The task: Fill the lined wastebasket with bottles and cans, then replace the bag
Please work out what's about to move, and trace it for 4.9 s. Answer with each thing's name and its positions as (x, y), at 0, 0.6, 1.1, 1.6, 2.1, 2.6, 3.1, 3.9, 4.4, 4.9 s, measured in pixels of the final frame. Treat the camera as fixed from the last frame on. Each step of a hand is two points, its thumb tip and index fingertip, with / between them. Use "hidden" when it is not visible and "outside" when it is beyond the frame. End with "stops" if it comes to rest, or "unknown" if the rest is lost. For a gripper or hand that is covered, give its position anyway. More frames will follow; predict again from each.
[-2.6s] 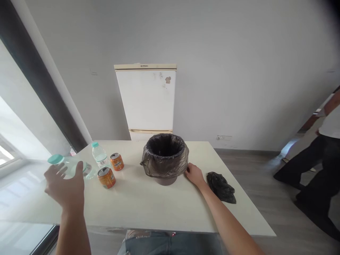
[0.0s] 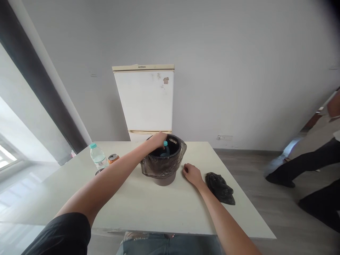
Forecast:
clear plastic bottle with teal cap: (98, 157) (98, 157) (98, 157) (102, 129) (162, 139) (171, 148) (170, 151) stops
orange soda can: (99, 171) (99, 171) (99, 171) (99, 171) (99, 171) (99, 171) (99, 171) (99, 171) (107, 180) (114, 154)
left hand: (163, 149)/(166, 143) (158, 135)/(158, 132) unknown

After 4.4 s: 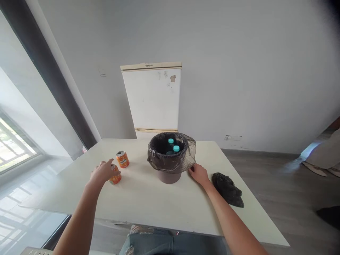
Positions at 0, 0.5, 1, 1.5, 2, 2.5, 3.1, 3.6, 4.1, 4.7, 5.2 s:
orange soda can: (115, 175) (122, 150) (165, 143) (166, 150) (164, 151) (162, 152) hidden hidden hidden hidden hidden
orange soda can: (123, 159) (123, 159) (123, 159) (123, 159) (123, 159) (123, 159) (123, 143) (165, 145) (164, 146) (162, 151) (162, 151)
left hand: (119, 171)/(113, 161) (122, 149)/(116, 140) (167, 143)/(166, 135) (163, 151)/(165, 150) (163, 153)/(165, 150) (137, 137)/(133, 133) (126, 141)/(121, 138) (168, 148)/(164, 142) (166, 149)/(164, 138) (138, 162)/(139, 168) (140, 167)/(140, 171)

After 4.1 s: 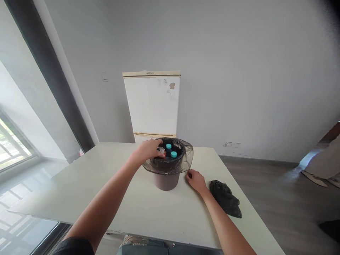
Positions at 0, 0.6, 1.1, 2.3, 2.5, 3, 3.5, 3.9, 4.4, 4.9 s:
translucent gray-black trash bag: (168, 161) (168, 161) (168, 161) (168, 161) (168, 161) (164, 156) (162, 151) (166, 146) stops
left hand: (163, 155)/(162, 144) (135, 167)/(135, 173) (137, 173)/(137, 177) (138, 171)/(138, 174) (139, 168)/(138, 166) (136, 147)/(138, 146) (133, 134)/(136, 137) (133, 131)/(132, 133) (125, 134)/(123, 136) (141, 136)/(144, 134)
right hand: (189, 175)/(189, 178) (188, 175)/(189, 178) (188, 175)/(189, 178) (188, 175)/(189, 177) (187, 173)/(188, 173) (190, 157)/(189, 151) (187, 157)/(186, 156) (198, 136)/(197, 138) (202, 136)/(205, 135) (190, 146)/(186, 144)

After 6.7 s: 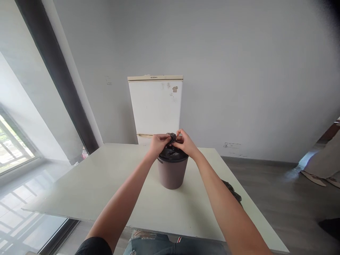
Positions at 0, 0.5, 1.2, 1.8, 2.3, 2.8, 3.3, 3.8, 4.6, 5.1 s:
translucent gray-black trash bag: (172, 149) (169, 151) (167, 151) (171, 150) (172, 151) (171, 151) (170, 146) (194, 118) (202, 145) (202, 153)
left hand: (173, 138)/(173, 139) (170, 136)/(169, 135) (169, 140)/(167, 144) (167, 137)/(166, 136) (154, 143)/(152, 139) (170, 135)/(169, 131) (149, 145)/(153, 146) (150, 169)/(150, 176) stops
right hand: (171, 143)/(177, 138) (172, 145)/(169, 148) (173, 142)/(170, 136) (178, 140)/(179, 143) (190, 147)/(191, 151) (169, 142)/(171, 143) (171, 123)/(173, 126) (208, 68)/(211, 74) (210, 122)/(215, 124) (208, 126)/(212, 129)

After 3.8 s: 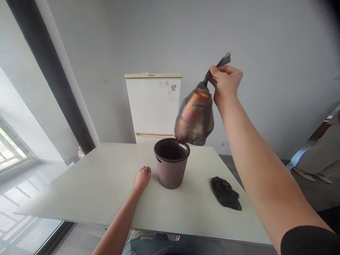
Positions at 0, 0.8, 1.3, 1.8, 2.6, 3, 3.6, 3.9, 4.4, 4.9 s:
translucent gray-black trash bag: (194, 117) (202, 144) (203, 152) (202, 152) (208, 156) stops
crumpled black trash bag: (225, 193) (225, 193) (225, 193) (225, 193) (225, 193) (225, 193) (218, 185) (210, 165) hidden (209, 179)
right hand: (210, 65)/(212, 72) (209, 121)/(214, 123) (208, 125)/(211, 128) (224, 137)/(224, 140) (223, 149)/(230, 150) (227, 157)/(234, 154) (220, 190)/(218, 184) (217, 177)/(215, 171) (213, 173)/(213, 171) (216, 183)/(220, 173)

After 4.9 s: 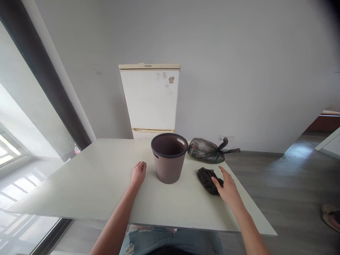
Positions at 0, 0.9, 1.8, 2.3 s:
crumpled black trash bag: (209, 181) (211, 178) (187, 218) (184, 215)
left hand: (145, 163)/(144, 170) (143, 162)/(143, 169) (171, 211)/(172, 200) (148, 184)/(150, 178)
right hand: (213, 177)/(217, 167) (214, 180)/(212, 175) (210, 187)/(205, 187) (209, 183)/(205, 183)

